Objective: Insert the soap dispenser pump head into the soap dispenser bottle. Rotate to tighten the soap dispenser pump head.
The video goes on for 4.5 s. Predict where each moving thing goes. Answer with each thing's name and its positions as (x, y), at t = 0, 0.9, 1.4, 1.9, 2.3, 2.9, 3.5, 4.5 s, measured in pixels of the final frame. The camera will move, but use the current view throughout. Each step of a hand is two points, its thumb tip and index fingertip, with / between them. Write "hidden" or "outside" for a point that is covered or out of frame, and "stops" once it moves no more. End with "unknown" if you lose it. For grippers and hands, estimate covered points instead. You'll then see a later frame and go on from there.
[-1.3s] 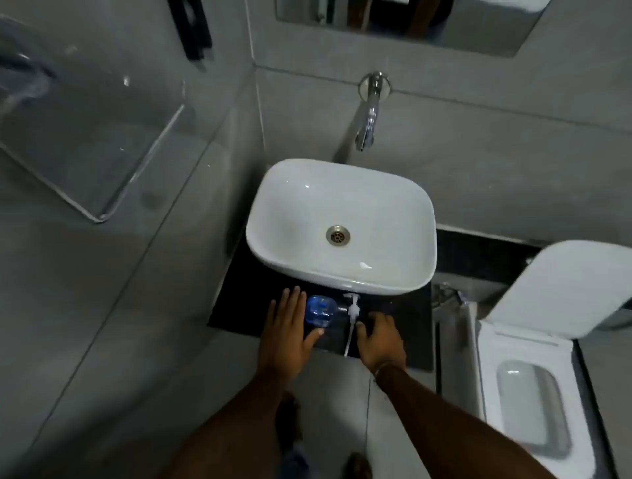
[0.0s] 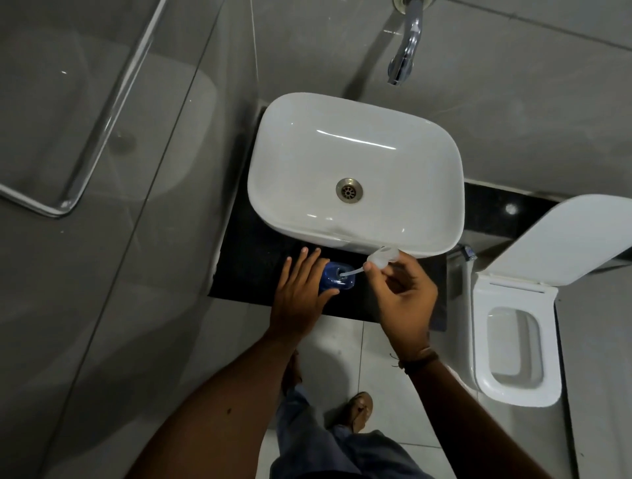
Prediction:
white soap pump head with tube: (381, 259) (346, 268) stops
right hand: (371, 268)/(380, 255) (336, 277)/(339, 264) (333, 281)/(342, 266) (336, 289)/(352, 247) (340, 301)/(363, 256) (335, 296)/(355, 253) (335, 279)/(345, 260) (329, 272)/(348, 269)

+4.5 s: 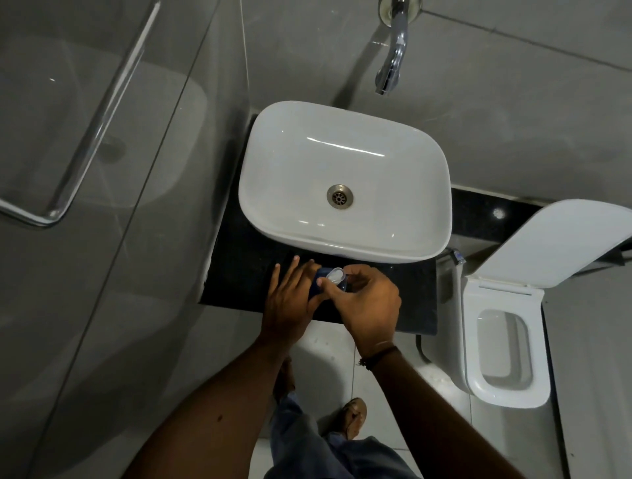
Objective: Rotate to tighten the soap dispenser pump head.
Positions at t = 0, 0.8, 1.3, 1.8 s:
blue soap dispenser bottle: (323, 281) (324, 282) (322, 280) (258, 262)
white soap pump head with tube: (337, 276) (336, 279) (331, 276) (262, 255)
left hand: (324, 287)/(312, 266) (324, 290)/(313, 266) (324, 290)/(311, 266) (258, 267)/(244, 247)
right hand: (320, 277)/(339, 274) (326, 294)/(337, 267) (328, 297)/(336, 272) (264, 279)/(269, 252)

